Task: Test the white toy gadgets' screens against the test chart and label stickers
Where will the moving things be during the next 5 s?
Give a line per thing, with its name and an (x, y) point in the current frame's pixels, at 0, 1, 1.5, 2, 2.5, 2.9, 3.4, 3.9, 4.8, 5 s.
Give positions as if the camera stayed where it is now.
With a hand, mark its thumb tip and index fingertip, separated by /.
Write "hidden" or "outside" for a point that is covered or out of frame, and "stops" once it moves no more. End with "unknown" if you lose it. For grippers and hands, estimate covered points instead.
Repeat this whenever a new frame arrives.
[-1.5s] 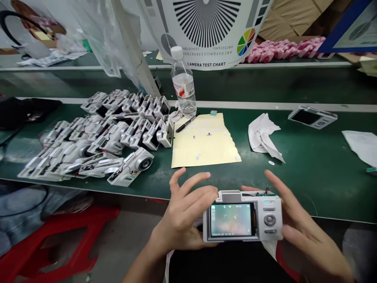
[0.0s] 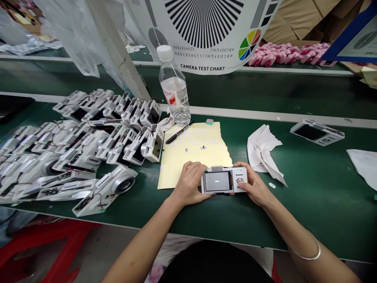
white toy camera: (224, 180) (216, 201) (207, 242) (203, 237) (223, 203) (223, 204) (225, 204) (226, 204) (219, 221) (218, 222)
left hand: (215, 189)/(211, 169) (229, 250)/(222, 187) (233, 267)/(225, 217) (230, 260)/(222, 219) (214, 214)/(203, 176) (213, 210)/(206, 185) (215, 212)/(207, 188) (213, 210)/(209, 189) (208, 235)/(206, 198) (207, 233)/(207, 199)
right hand: (236, 182)/(234, 166) (236, 216)/(230, 184) (227, 266)/(226, 239) (221, 259)/(222, 232) (236, 218)/(237, 188) (239, 214)/(235, 188) (239, 211)/(235, 188) (238, 205)/(236, 187) (238, 227)/(231, 203) (234, 225)/(229, 206)

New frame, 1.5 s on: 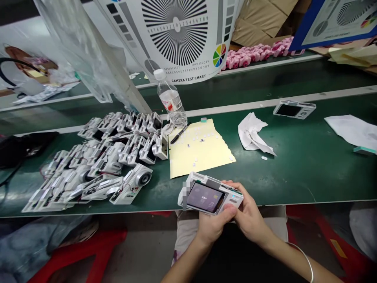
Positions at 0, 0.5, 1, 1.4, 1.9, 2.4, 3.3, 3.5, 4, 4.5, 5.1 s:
white toy camera: (212, 197) (210, 195) (222, 174) (223, 176) (225, 176) (226, 176) (222, 189) (222, 191) (221, 192) (222, 189) (224, 188)
left hand: (233, 207)/(225, 183) (230, 204)/(223, 183) (217, 184)/(204, 158) (217, 184)/(207, 165) (219, 185)/(209, 167) (217, 184)/(210, 167) (216, 201)/(209, 175) (215, 201)/(210, 176) (214, 199)/(209, 180) (216, 199)/(209, 178) (218, 197)/(210, 175)
right hand: (226, 202)/(225, 191) (223, 201)/(223, 189) (233, 180)/(231, 161) (236, 179)/(231, 163) (236, 177)/(231, 163) (235, 174)/(232, 163) (237, 188)/(230, 175) (234, 190)/(230, 179) (233, 190)/(229, 180) (233, 188)/(228, 176) (236, 190)/(232, 174)

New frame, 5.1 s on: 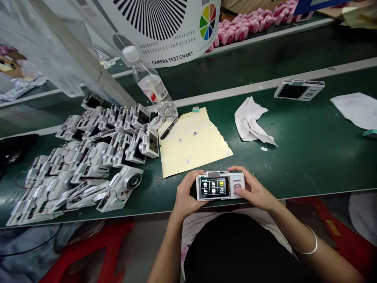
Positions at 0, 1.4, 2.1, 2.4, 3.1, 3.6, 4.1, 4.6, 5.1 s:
white toy camera: (220, 186) (221, 187) (219, 185) (216, 183) (215, 182) (215, 181) (215, 180) (215, 180) (219, 183)
left hand: (214, 196)/(204, 173) (209, 193)/(205, 175) (234, 221)/(223, 186) (232, 210)/(227, 188) (229, 206)/(227, 188) (229, 205)/(227, 186) (230, 204)/(226, 186) (229, 201)/(228, 188) (218, 208)/(194, 163)
right hand: (233, 188)/(228, 170) (233, 187)/(229, 172) (217, 207)/(217, 197) (213, 204)/(216, 195) (213, 202)/(214, 191) (215, 202)/(213, 190) (212, 201)/(215, 190) (212, 199)/(215, 191) (231, 184)/(227, 167)

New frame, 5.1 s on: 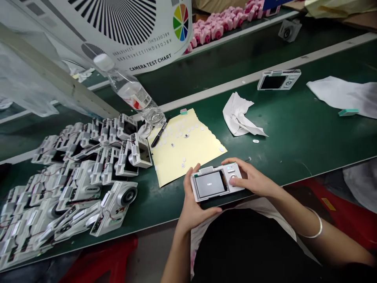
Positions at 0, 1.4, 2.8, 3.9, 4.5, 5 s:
white toy camera: (217, 182) (220, 183) (221, 184) (211, 185) stops
left hand: (220, 208)/(189, 167) (220, 197)/(203, 172) (220, 199)/(203, 172) (230, 202)/(224, 178) (232, 204)/(224, 177) (231, 203)/(226, 183)
right hand: (229, 182)/(223, 166) (231, 181)/(226, 165) (233, 182)/(226, 164) (218, 199)/(214, 184) (221, 194)/(212, 179) (218, 196)/(211, 181)

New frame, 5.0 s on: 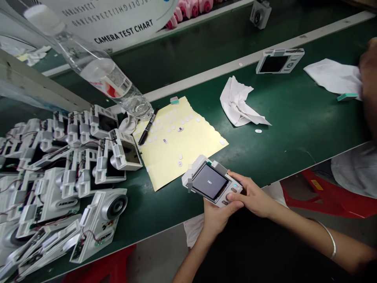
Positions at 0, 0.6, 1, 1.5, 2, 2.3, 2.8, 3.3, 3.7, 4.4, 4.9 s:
white toy camera: (213, 182) (213, 177) (215, 178) (213, 179) (222, 185) stops
left hand: (241, 203)/(231, 180) (239, 201)/(227, 171) (238, 200)/(225, 170) (233, 192)/(222, 169) (225, 201)/(195, 167) (224, 200)/(204, 176) (224, 198)/(205, 172) (225, 199)/(207, 176) (225, 200)/(207, 176) (225, 201)/(208, 177) (222, 199)/(207, 178)
right hand: (225, 196)/(215, 180) (224, 194)/(216, 177) (225, 195)/(218, 180) (222, 191)/(214, 179) (237, 186)/(227, 164) (238, 189)/(228, 165) (239, 185)/(229, 165) (238, 182)/(231, 167) (238, 182)/(231, 167) (239, 183)/(232, 168) (238, 178)/(231, 166)

